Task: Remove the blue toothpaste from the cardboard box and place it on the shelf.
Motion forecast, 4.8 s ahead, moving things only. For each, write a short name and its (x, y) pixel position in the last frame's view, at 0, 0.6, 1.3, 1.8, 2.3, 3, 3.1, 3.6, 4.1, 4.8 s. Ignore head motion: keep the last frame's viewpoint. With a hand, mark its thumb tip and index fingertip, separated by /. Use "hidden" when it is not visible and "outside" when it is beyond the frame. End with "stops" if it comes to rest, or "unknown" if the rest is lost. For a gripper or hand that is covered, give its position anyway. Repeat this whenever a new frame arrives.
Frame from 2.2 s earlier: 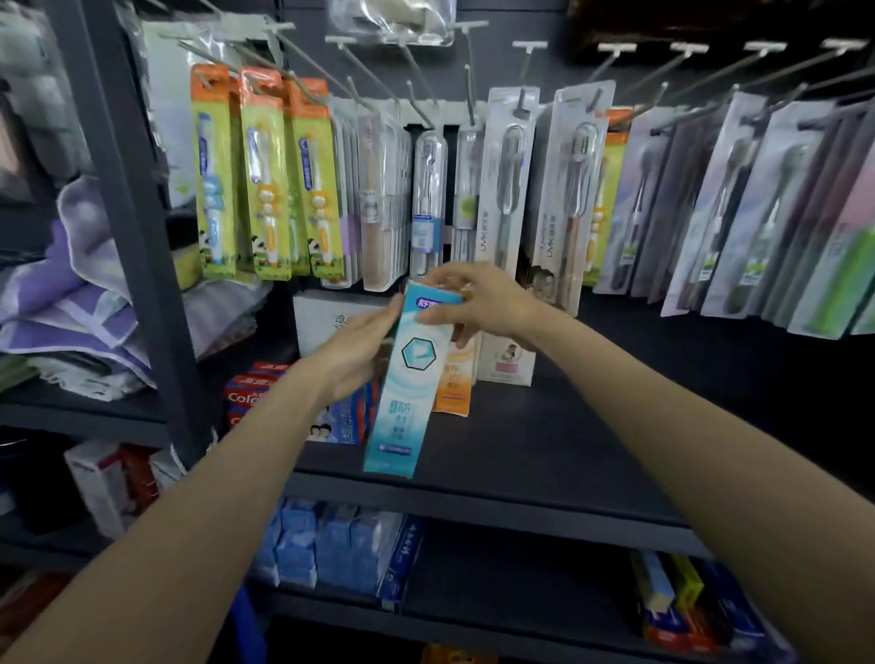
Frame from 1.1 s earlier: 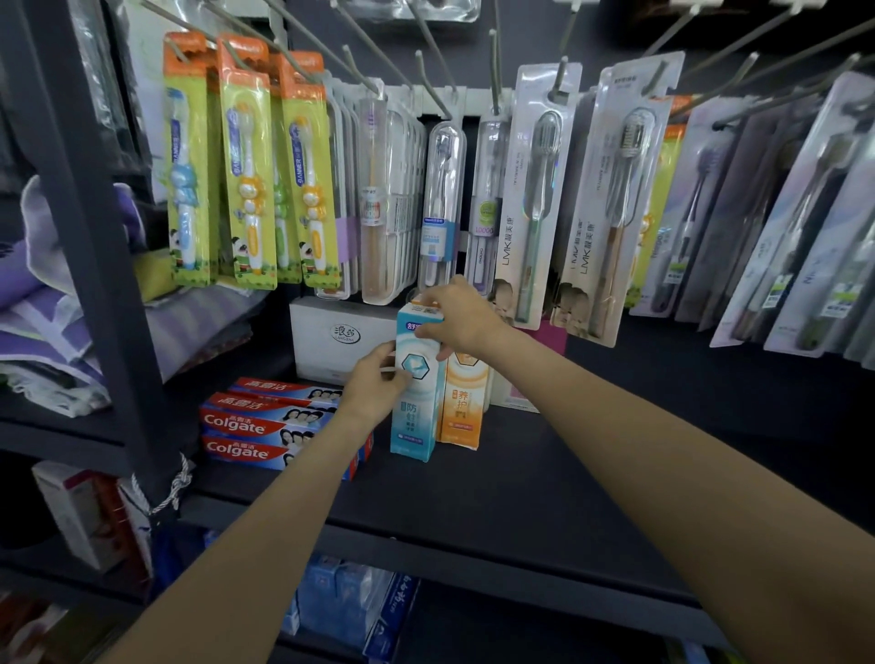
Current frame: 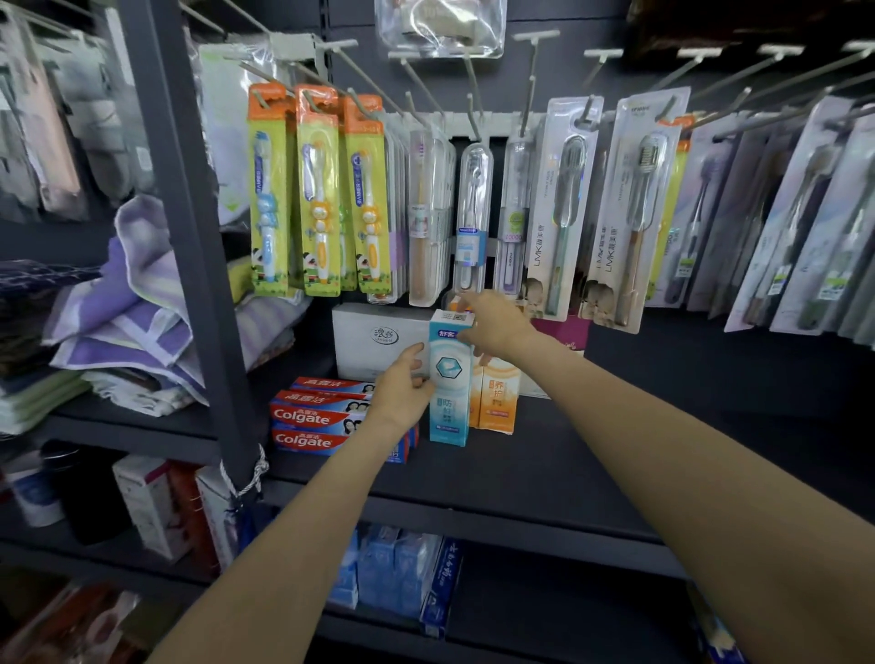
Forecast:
left hand: (437, 378)/(422, 341) (449, 388)/(444, 350) (443, 384)/(447, 350) (439, 388)/(445, 354) (440, 389)/(447, 356) (454, 399)/(452, 359) (455, 398)/(449, 356) (453, 394)/(427, 352) (563, 491)/(570, 465) outside
right hand: (460, 335)/(459, 305) (472, 321)/(470, 299) (461, 330)/(467, 289) (457, 335)/(464, 292) (455, 336)/(464, 292) (470, 321)/(467, 298) (469, 328)/(467, 298) (463, 333)/(468, 295) (587, 463)/(573, 460) outside

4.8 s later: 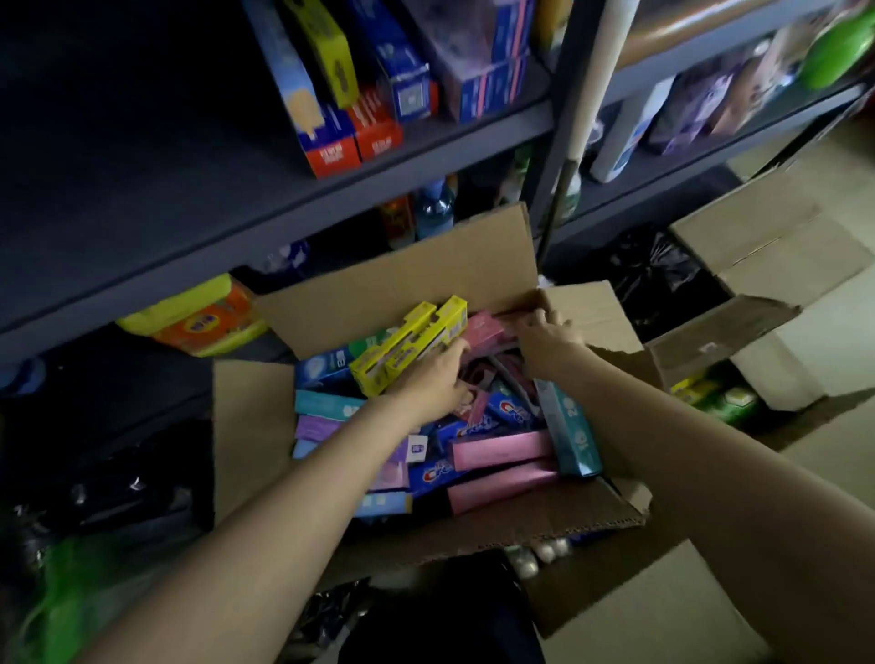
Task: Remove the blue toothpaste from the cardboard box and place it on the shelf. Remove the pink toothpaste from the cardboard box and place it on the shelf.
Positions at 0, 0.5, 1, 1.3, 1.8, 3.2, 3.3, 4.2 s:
light blue toothpaste box: (567, 427) (480, 410) hidden hidden hidden hidden hidden hidden
pink toothpaste box: (500, 449) (500, 449) (500, 449) (500, 449) (500, 449) (500, 449) (500, 449) (525, 445)
left hand: (464, 378)/(470, 345) (449, 362)/(433, 323) outside unknown
right hand: (527, 345)/(523, 314) (454, 359)/(450, 335) outside unknown

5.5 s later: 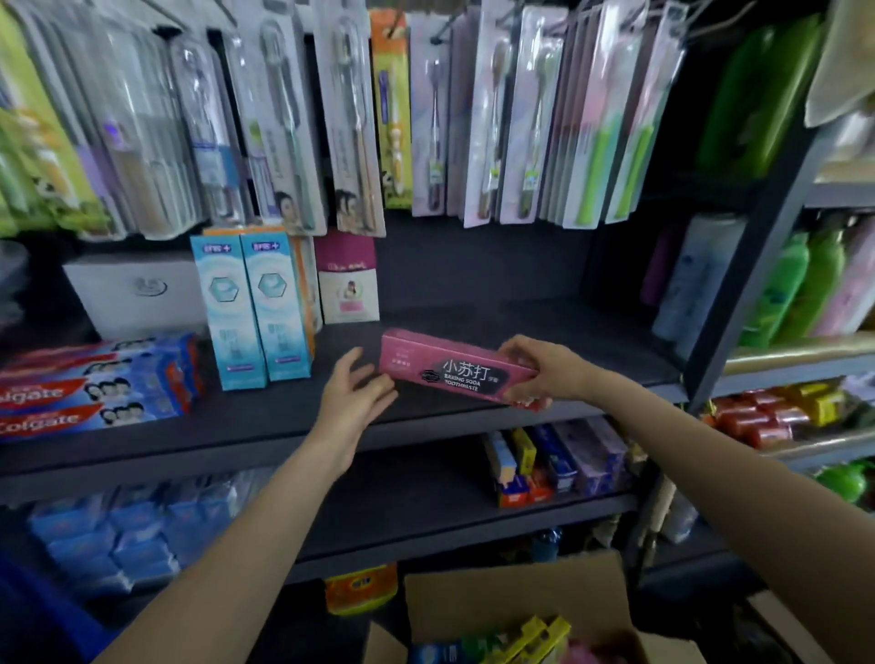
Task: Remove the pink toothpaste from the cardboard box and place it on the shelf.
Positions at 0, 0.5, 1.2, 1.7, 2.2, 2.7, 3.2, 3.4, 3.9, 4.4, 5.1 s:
pink toothpaste box: (459, 368) (549, 315) (542, 292) stops
pink toothpaste box: outside outside outside outside outside outside outside outside (597, 515) (580, 357) (551, 266)
left hand: (389, 378)/(366, 347) (505, 340)/(486, 306) (497, 338)/(483, 309) (493, 339)/(479, 306) (493, 340)/(483, 311) (543, 623)/(556, 600) (516, 651)/(528, 640) (529, 656)/(544, 643) (558, 567)/(546, 505) (534, 393)/(535, 350) (491, 355)/(499, 323)
right hand: (505, 397)/(498, 358) (590, 317)/(583, 294) (539, 310)/(534, 276) (502, 315)/(499, 293) (511, 315)/(511, 303) (582, 649)/(571, 644) outside outside (654, 528)/(625, 490) (582, 364)/(566, 338) (560, 287)/(554, 254)

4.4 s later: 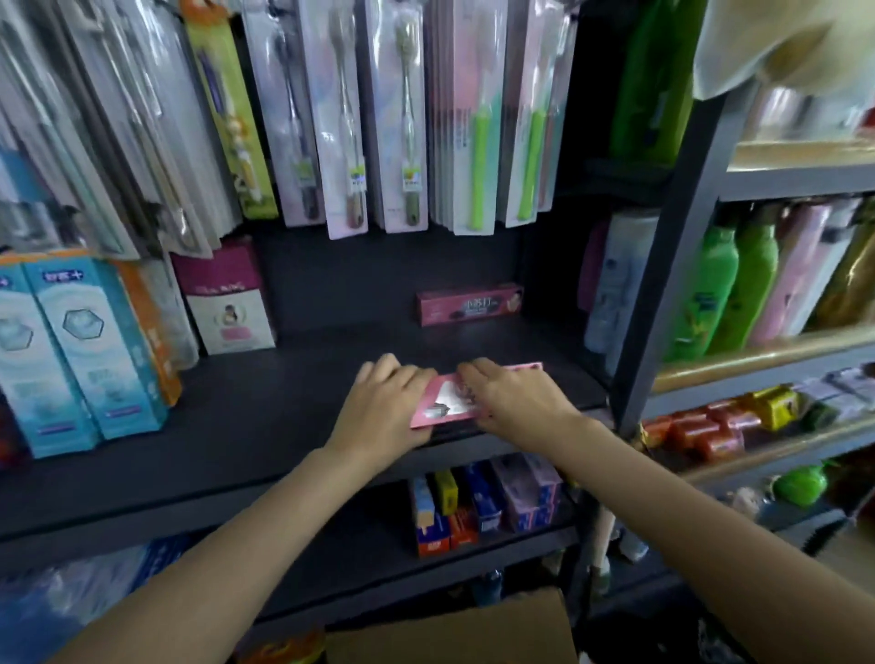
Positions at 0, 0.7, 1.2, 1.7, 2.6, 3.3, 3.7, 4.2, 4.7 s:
pink toothpaste box: (472, 393) (466, 276) (467, 275) hidden hidden hidden hidden (468, 279) (468, 279)
pink toothpaste box: outside outside outside outside outside outside outside outside (456, 447)
left hand: (425, 436)/(426, 383) (396, 384)/(403, 345) (406, 382)/(413, 346) (436, 605)/(444, 575) outside outside outside (403, 647)/(407, 628) (436, 357)/(435, 358)
right hand: (479, 399)/(463, 366) (481, 298)/(473, 261) (456, 321)/(429, 280) (471, 563)/(450, 547) outside outside outside (436, 606)/(431, 581) (393, 415)/(424, 334)

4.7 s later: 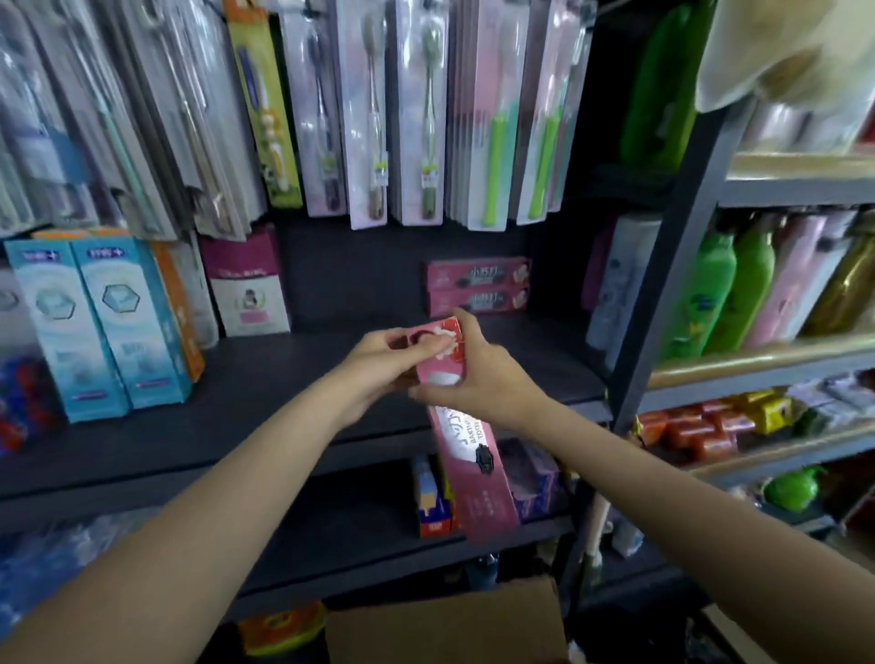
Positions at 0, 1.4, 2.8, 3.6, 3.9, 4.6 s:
pink toothpaste box: (463, 427) (481, 306) hidden (478, 310) stops
pink toothpaste box: hidden hidden outside (433, 590) (434, 359) (485, 251)
left hand: (450, 341)/(447, 343) (399, 343)/(398, 323) outside (417, 504)/(420, 488) (390, 316)/(390, 326) (441, 268)/(431, 253)
right hand: (408, 392)/(438, 321) (468, 333)/(460, 288) outside (421, 506)/(417, 478) (440, 392)/(456, 351) (511, 264)/(501, 227)

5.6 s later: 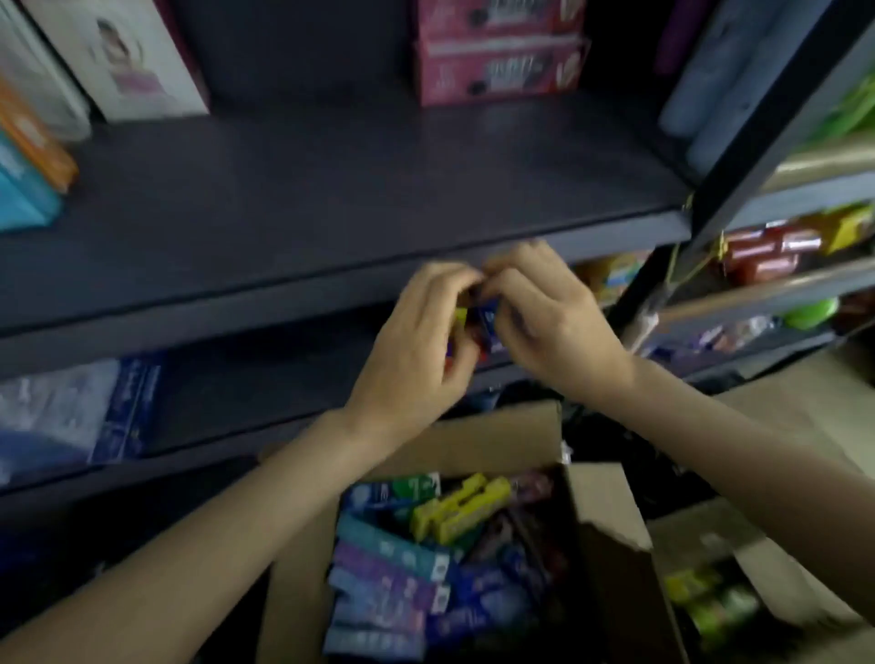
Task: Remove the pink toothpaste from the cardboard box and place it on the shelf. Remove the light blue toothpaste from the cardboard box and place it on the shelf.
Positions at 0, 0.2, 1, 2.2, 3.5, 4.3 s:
light blue toothpaste box: (394, 548) (394, 548) (377, 546) outside outside outside
left hand: (462, 318)/(482, 272) (431, 490)/(449, 452) (344, 581)/(348, 550) outside outside outside
right hand: (501, 276)/(485, 286) (499, 461)/(490, 460) (410, 583)/(417, 528) outside outside outside

